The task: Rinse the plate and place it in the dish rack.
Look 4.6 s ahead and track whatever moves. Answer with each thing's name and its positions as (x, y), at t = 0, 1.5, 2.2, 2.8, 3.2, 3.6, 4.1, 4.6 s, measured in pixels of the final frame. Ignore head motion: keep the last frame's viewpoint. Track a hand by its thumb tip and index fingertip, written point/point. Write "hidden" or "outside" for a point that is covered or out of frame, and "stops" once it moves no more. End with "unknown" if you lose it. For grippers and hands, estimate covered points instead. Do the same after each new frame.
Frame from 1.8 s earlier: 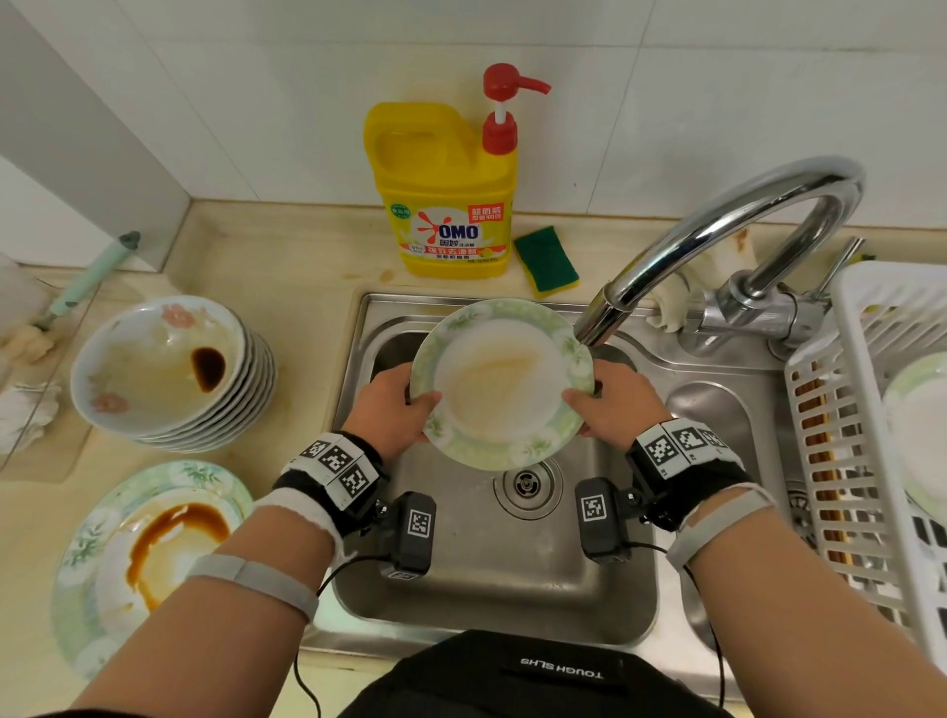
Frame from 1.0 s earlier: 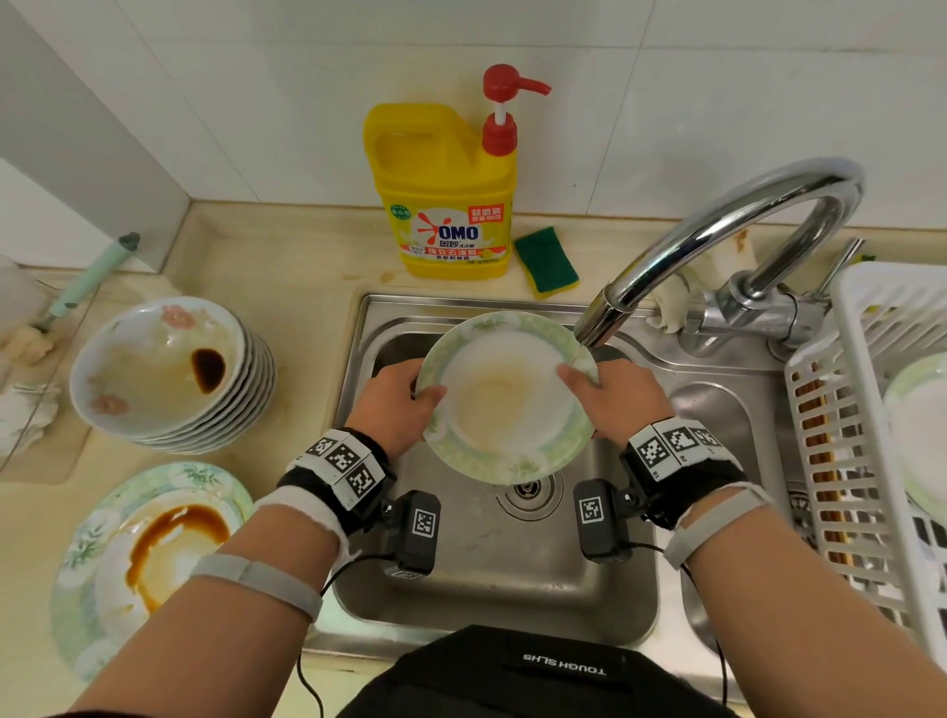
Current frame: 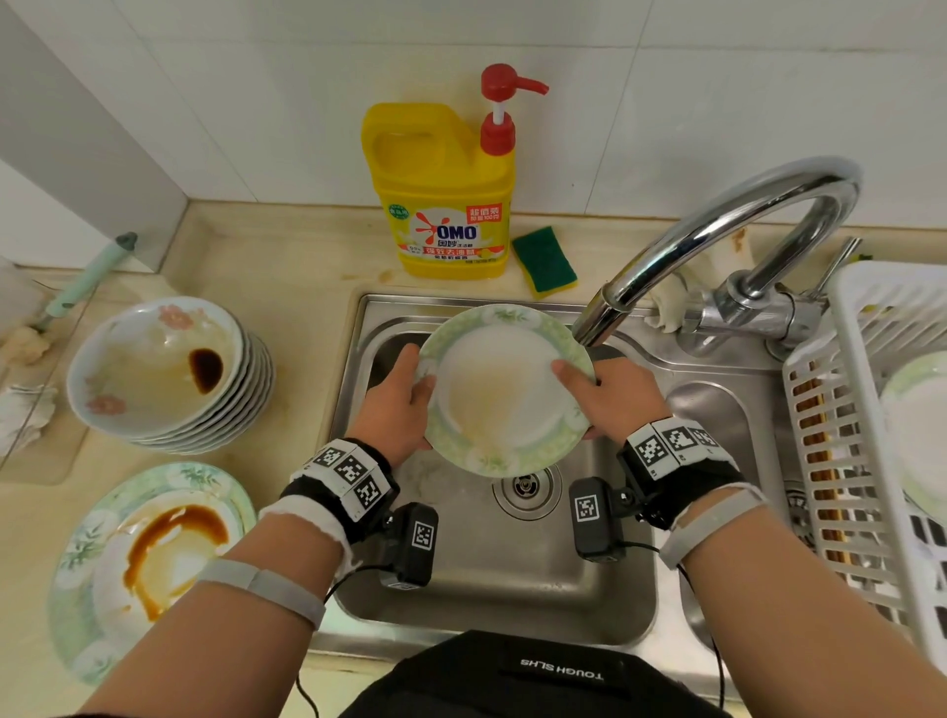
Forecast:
left hand: (434, 377)/(433, 373) (451, 407)/(441, 367) (446, 383)/(445, 372) (441, 389)/(439, 384) (457, 408)/(445, 386) (446, 385)/(450, 372) (450, 409)/(448, 394) (450, 396)/(451, 377)
right hand: (558, 359)/(570, 403) (570, 378)/(565, 368) (564, 369)/(569, 392) (567, 377)/(566, 378) (571, 376)/(573, 384) (563, 369)/(573, 380) (574, 385)/(567, 365) (567, 375)/(565, 380)

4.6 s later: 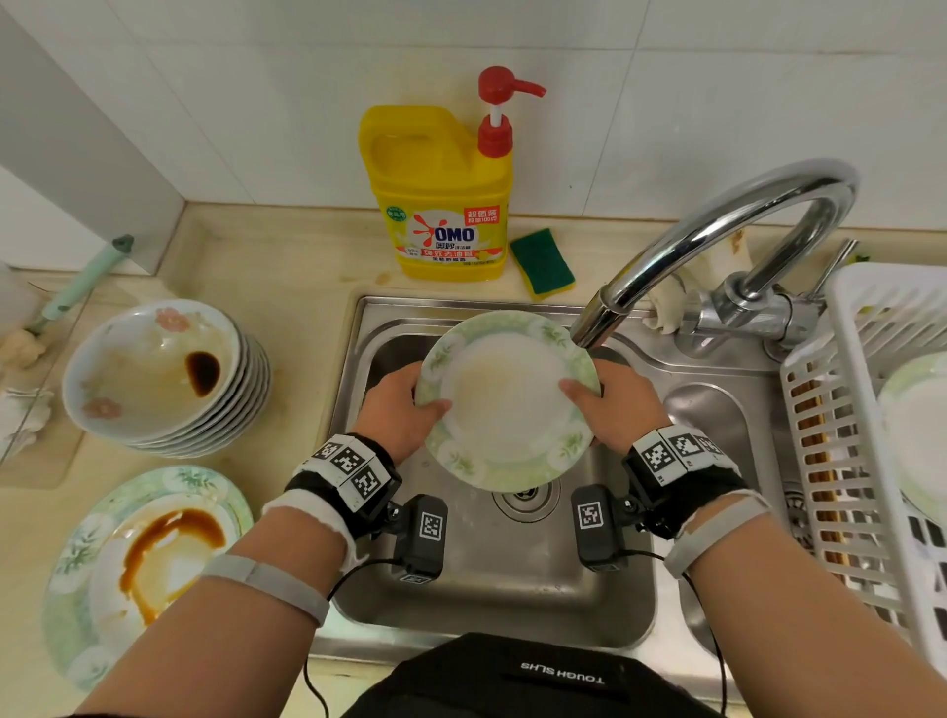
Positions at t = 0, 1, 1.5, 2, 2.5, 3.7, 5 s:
white plate with green floral rim: (507, 401) (589, 413) (607, 397) (599, 396) (550, 388) (558, 394) (498, 408)
left hand: (448, 398)/(449, 379) (523, 412)/(525, 409) (549, 362)/(537, 394) (542, 378)/(535, 382) (488, 381)/(482, 371) (485, 414)/(485, 398) (427, 413)/(432, 384)
right hand: (565, 377)/(564, 382) (646, 369)/(641, 383) (668, 351)/(664, 365) (666, 353)/(657, 369) (613, 363)/(607, 375) (623, 358)/(624, 383) (562, 408)/(550, 408)

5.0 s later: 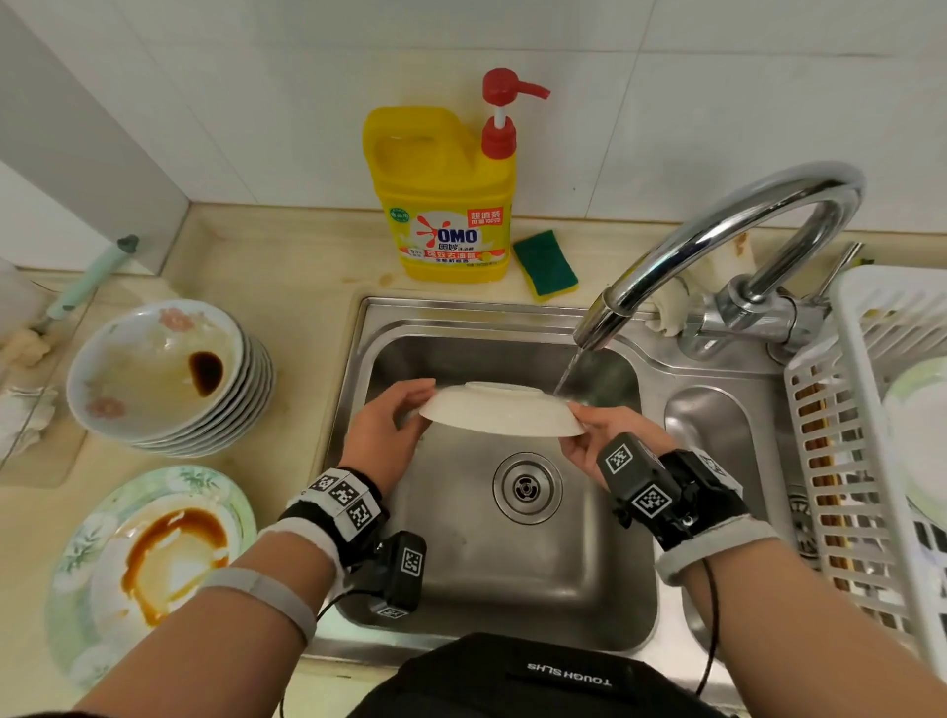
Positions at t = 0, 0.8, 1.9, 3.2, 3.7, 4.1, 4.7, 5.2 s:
white plate with green floral rim: (500, 410) (532, 395) (542, 389) (539, 380) (550, 392) (543, 392) (534, 389) (526, 401)
left hand: (429, 415)/(434, 385) (478, 395)/(471, 374) (493, 403)/(475, 383) (496, 397)/(476, 377) (509, 413)/(487, 395) (498, 395)/(478, 380) (486, 389)/(470, 372) (494, 389)/(475, 376)
right hand: (565, 410)/(552, 409) (542, 401)/(589, 348) (540, 408)/(609, 334) (523, 380)/(607, 329) (553, 354)/(614, 336) (545, 385)/(599, 341) (554, 375)/(602, 331) (556, 333)/(583, 338)

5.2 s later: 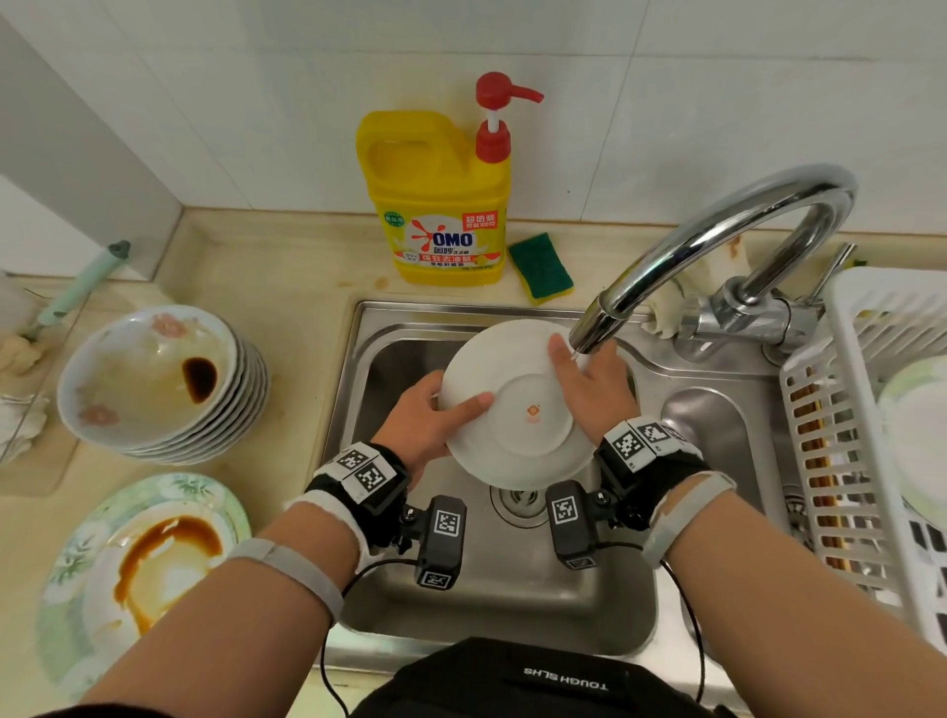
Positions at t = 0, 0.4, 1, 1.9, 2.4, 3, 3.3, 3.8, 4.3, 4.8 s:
white plate with green floral rim: (522, 404) (501, 419) (505, 408) (500, 407) (503, 391) (496, 396) (523, 389) (569, 391) (534, 408) (516, 402)
left hand: (491, 393)/(472, 380) (476, 387)/(457, 391) (466, 390)/(461, 382) (463, 381)/(449, 377) (460, 376)/(453, 374) (450, 377)/(451, 385) (466, 379)/(460, 375) (503, 374)/(507, 387) (471, 372)/(481, 391) (443, 361)/(464, 378)
right hand: (552, 336)/(579, 341) (536, 335)/(546, 354) (570, 346)/(572, 371) (536, 348)/(556, 343) (547, 343)/(565, 344) (538, 350)/(562, 348) (561, 336)/(564, 333) (634, 344)/(621, 337) (588, 354)/(582, 363) (588, 342)/(554, 359)

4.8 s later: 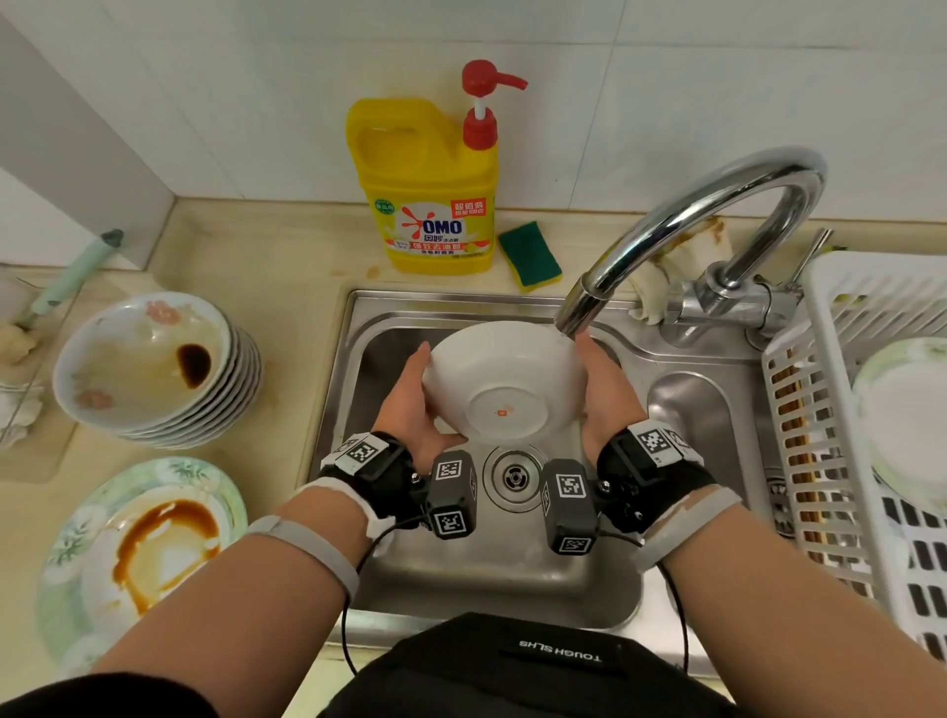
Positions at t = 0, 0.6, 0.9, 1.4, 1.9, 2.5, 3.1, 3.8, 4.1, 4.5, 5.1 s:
white plate with green floral rim: (505, 385) (503, 399) (504, 395) (495, 383) (505, 374) (549, 378) (522, 341) (530, 381) (550, 377) (527, 356) (454, 399)
left hand: (433, 346)/(454, 364) (442, 412)/(442, 383) (453, 431)/(445, 382) (435, 386)/(427, 348) (446, 355)/(450, 328) (485, 401)/(478, 386) (444, 360)/(457, 344) (450, 382)/(455, 395) (487, 408)/(484, 416) (457, 387)/(464, 378) (377, 417)/(365, 367)
right hand: (574, 326)/(541, 342) (562, 381)/(539, 333) (563, 397)/(560, 330) (556, 392)/(554, 346) (568, 387)/(567, 363) (620, 335)/(600, 343) (592, 351)/(582, 321) (607, 369)/(595, 365) (618, 335)/(604, 345) (604, 353)/(580, 313) (532, 400)/(515, 390)

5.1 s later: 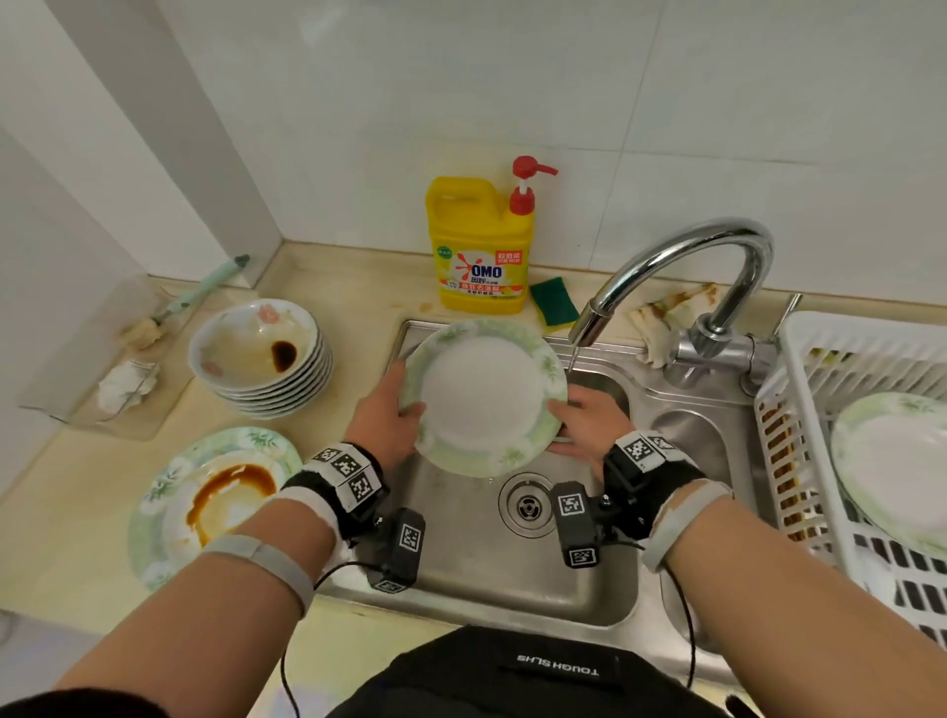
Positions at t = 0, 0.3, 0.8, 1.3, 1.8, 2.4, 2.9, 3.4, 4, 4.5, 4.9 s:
white plate with green floral rim: (484, 397) (468, 374) (494, 318) (590, 374) (752, 406) (823, 401) (935, 401) outside (945, 476) (933, 479) outside
left hand: (421, 405)/(416, 365) (392, 375)/(398, 358) (390, 333)/(408, 300) (487, 365)/(512, 333) (638, 382)/(676, 364) (709, 391)/(748, 362) (821, 402)/(858, 370) (841, 493)/(810, 411) (843, 493)/(819, 417) (846, 498)/(819, 423) (814, 484)/(808, 438)
right hand: (548, 403)/(534, 393) (546, 390)/(531, 381) (598, 321)/(582, 308) (689, 398)/(676, 369) (882, 455)/(853, 447) (926, 416)/(925, 450) outside outside outside outside outside

